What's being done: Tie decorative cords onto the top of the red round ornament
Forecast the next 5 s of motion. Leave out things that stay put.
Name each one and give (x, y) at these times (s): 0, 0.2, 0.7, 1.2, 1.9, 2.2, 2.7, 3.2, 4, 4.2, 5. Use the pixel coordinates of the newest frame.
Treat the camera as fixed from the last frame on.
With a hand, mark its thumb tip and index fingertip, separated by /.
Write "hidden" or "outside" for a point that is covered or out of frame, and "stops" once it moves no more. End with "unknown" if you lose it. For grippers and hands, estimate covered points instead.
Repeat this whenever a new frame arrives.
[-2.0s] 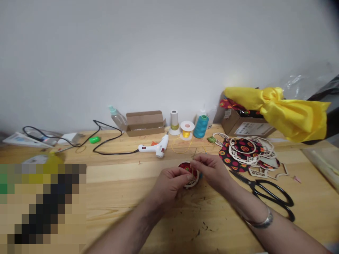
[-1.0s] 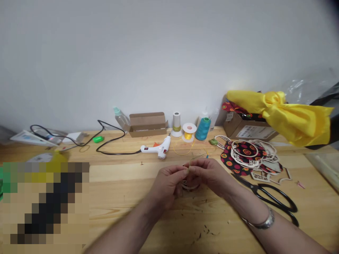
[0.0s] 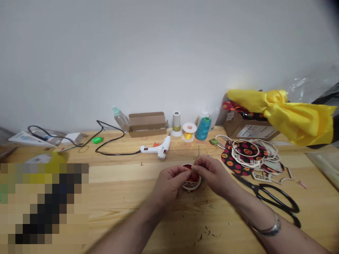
thin yellow-green decorative cord: (194, 163) (195, 163) (197, 162) (197, 162) (194, 163) (194, 165) (194, 166) (193, 166) (187, 164) (184, 166) (188, 164)
left hand: (194, 171)/(193, 174) (195, 171)/(192, 174) (194, 178)/(198, 179) (194, 182)/(201, 180) (190, 178)/(194, 162) (192, 174)/(197, 170) (194, 175)/(195, 176) (194, 175)/(194, 176) (188, 169)/(187, 169) (186, 167)/(185, 169) (191, 170)/(191, 173)
right hand: (193, 167)/(196, 172) (193, 167)/(197, 172) (194, 164)/(200, 168) (195, 161)/(201, 168) (191, 170)/(196, 174) (191, 169)/(195, 174) (191, 172)/(196, 175) (191, 174)/(194, 177) (192, 169)/(197, 180) (190, 184)/(191, 189) (191, 168)/(191, 167)

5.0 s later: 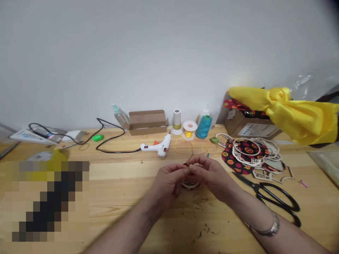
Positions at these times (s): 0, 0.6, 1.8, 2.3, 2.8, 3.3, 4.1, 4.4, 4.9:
left hand: (191, 168)/(191, 171) (194, 172)/(195, 174) (195, 170)/(198, 172) (194, 171)/(196, 173) (193, 170)/(195, 172) (192, 168)/(195, 169) (198, 181)/(198, 183) (193, 171)/(193, 162) (194, 171)/(195, 173)
right hand: (191, 166)/(191, 165) (190, 166)/(196, 170) (192, 164)/(197, 169) (192, 161)/(194, 170) (190, 168)/(193, 169) (193, 164)/(197, 169) (194, 161)/(199, 167) (191, 165)/(197, 170) (190, 167)/(196, 171)

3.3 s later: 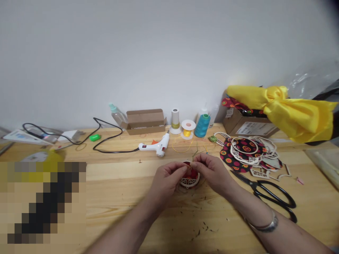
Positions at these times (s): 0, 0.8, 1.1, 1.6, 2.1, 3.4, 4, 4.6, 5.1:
thin yellow-green decorative cord: (192, 160) (193, 160) (192, 160) (192, 161) (191, 163) (184, 160) (190, 161) (190, 160) (188, 162)
left hand: (190, 167)/(193, 168) (196, 180)/(196, 182) (191, 171)/(191, 161) (192, 170)/(194, 171) (192, 172)/(191, 175) (184, 164)/(183, 168) (189, 168)/(191, 172) stops
right hand: (191, 163)/(195, 168) (192, 160)/(198, 166) (190, 164)/(195, 169) (189, 166)/(194, 170) (189, 170)/(192, 173) (192, 165)/(192, 172) (188, 164)/(192, 168) stops

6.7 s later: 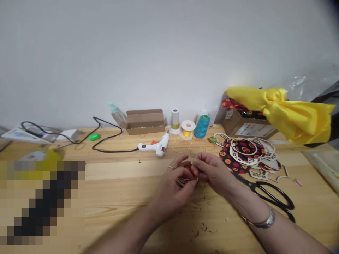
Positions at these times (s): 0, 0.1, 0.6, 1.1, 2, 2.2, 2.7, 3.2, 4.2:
thin yellow-green decorative cord: (190, 159) (189, 160) (187, 164) (187, 166) (185, 163) (183, 163) (182, 167) (185, 162) (191, 161)
left hand: (194, 180)/(194, 182) (191, 174)/(189, 173) (189, 168)/(193, 173) (191, 172)/(192, 176) (188, 169)/(187, 173) (186, 166)/(185, 169) (183, 163)/(183, 167) (186, 166)/(186, 168) (189, 168)/(192, 172)
right hand: (192, 161)/(197, 166) (191, 162)/(195, 167) (187, 168)/(192, 173) (187, 172)/(192, 175) (187, 165)/(189, 171) (189, 165)/(193, 175) (185, 187)/(185, 191) (190, 161)/(188, 169) (190, 162)/(196, 167)

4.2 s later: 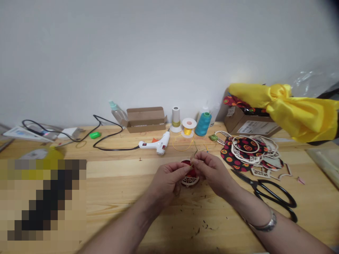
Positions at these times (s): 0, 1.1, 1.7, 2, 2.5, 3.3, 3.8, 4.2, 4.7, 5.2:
thin yellow-green decorative cord: (192, 159) (190, 160) (196, 156) (193, 157) (191, 161) (191, 160) (184, 159) (182, 161) (188, 161) (193, 160)
left hand: (190, 166)/(193, 170) (191, 165)/(191, 172) (194, 178)/(194, 181) (195, 178)/(191, 180) (194, 170)/(195, 168) (192, 169)/(192, 172) (186, 162)/(186, 163) (183, 162)/(183, 165) (189, 167)/(190, 171) (195, 170)/(196, 173)
right hand: (191, 160)/(196, 165) (190, 163)/(192, 168) (194, 157)/(197, 165) (190, 161)/(196, 170) (189, 165)/(192, 170) (188, 167)/(192, 170) (193, 162)/(194, 170) (185, 187)/(184, 191) (188, 161)/(190, 165) (191, 160)/(194, 167)

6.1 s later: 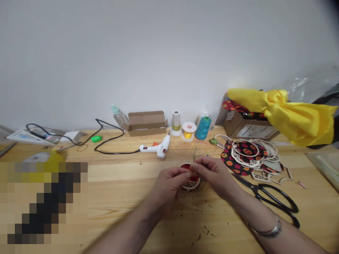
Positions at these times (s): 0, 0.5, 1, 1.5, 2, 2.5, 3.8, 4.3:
thin yellow-green decorative cord: (193, 162) (192, 163) (197, 161) (193, 163) (191, 164) (190, 165) (183, 163) (191, 163)
left hand: (194, 173)/(195, 176) (194, 171)/(193, 177) (192, 179)/(196, 180) (190, 174)/(190, 165) (193, 173)/(195, 177) (191, 173)/(192, 177) (186, 166)/(186, 167) (193, 173)/(195, 175)
right hand: (191, 166)/(192, 172) (190, 169)/(194, 173) (197, 160)/(199, 166) (190, 167)/(196, 173) (189, 170)/(194, 174) (189, 170)/(192, 174) (191, 169)/(189, 172) (189, 166)/(194, 171)

